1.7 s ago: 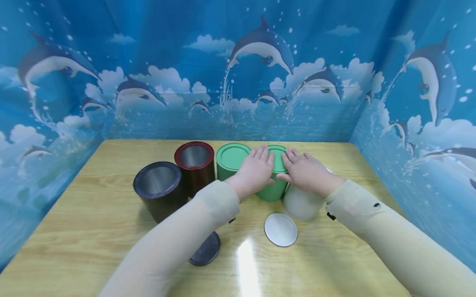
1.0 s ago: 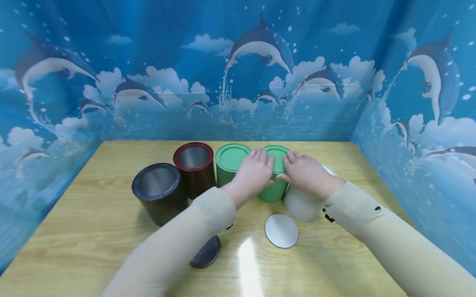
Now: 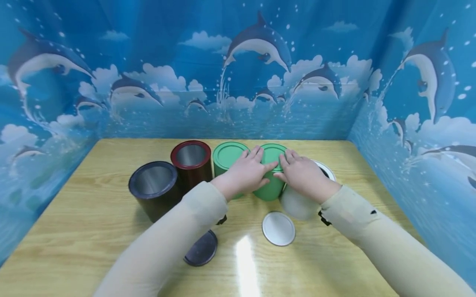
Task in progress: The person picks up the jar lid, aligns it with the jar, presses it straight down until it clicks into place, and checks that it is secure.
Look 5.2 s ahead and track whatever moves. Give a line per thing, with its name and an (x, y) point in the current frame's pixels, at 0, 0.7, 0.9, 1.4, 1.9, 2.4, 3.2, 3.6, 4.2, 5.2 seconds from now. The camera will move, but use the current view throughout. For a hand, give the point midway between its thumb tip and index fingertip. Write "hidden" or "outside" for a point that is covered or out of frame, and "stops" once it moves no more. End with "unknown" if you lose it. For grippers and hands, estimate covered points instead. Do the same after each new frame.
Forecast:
right hand: (277, 166) (281, 168) (283, 173) (282, 171) (282, 173) (282, 174) (278, 176) (281, 172) (276, 168) (279, 178)

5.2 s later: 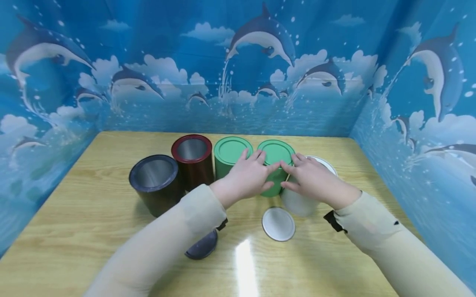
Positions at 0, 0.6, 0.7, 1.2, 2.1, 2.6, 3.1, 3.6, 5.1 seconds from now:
white round lid: (278, 224) (278, 224) (278, 224) (278, 224) (278, 224) (273, 227) (270, 223) (265, 214) (275, 186)
left hand: (278, 175) (271, 186) (270, 189) (270, 208) (261, 241) (268, 232) (266, 227) (262, 218) (271, 192)
right hand: (281, 175) (279, 182) (278, 185) (278, 205) (274, 229) (274, 230) (272, 227) (268, 219) (280, 192)

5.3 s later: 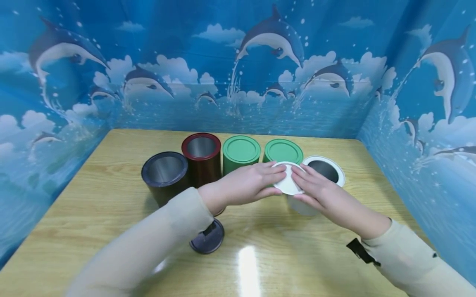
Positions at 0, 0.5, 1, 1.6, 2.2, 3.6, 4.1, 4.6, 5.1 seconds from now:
white round lid: (289, 178) (301, 171) (309, 169) (320, 169) (322, 171) stops
left hand: (284, 185) (296, 178) (306, 175) (319, 175) (322, 178) (326, 175) stops
right hand: (292, 186) (303, 179) (311, 176) (323, 177) (324, 178) (327, 175) stops

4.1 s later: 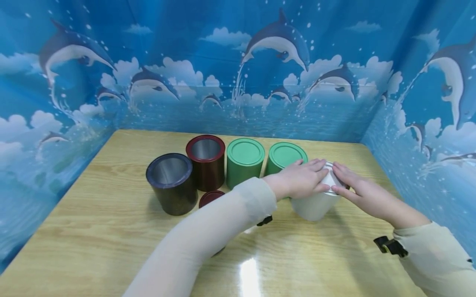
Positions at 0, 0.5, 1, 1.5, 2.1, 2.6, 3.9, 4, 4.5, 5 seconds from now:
right hand: (331, 177) (330, 177) (330, 178) (330, 177) (325, 181) (325, 181) (325, 187) stops

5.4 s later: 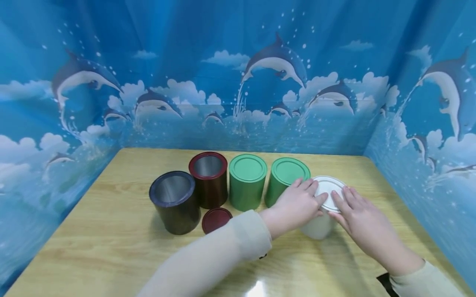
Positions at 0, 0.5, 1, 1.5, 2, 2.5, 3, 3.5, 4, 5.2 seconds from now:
left hand: (326, 204) (326, 204) (315, 202) (318, 206) (321, 214) (321, 216) (317, 213) (315, 211) (286, 216) (237, 232)
right hand: (329, 203) (330, 205) (334, 208) (334, 208) (337, 210) (333, 210) (332, 211) (331, 212) (321, 208) (270, 227)

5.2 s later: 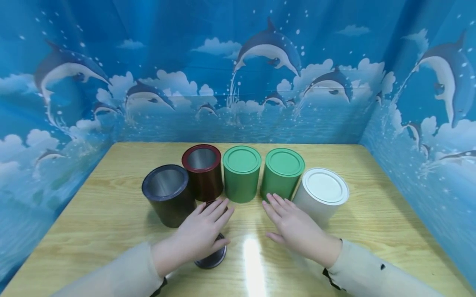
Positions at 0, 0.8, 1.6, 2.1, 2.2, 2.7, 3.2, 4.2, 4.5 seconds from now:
dark gray round lid: (211, 253) (211, 253) (212, 247) (212, 248) (212, 247) (213, 241) (214, 235) (208, 224) (206, 220)
left hand: (231, 225) (214, 246) (206, 254) (206, 255) (206, 255) (206, 250) (205, 243) (197, 233) (193, 230)
right hand: (264, 219) (236, 244) (216, 253) (214, 253) (214, 254) (215, 247) (215, 241) (208, 229) (205, 225)

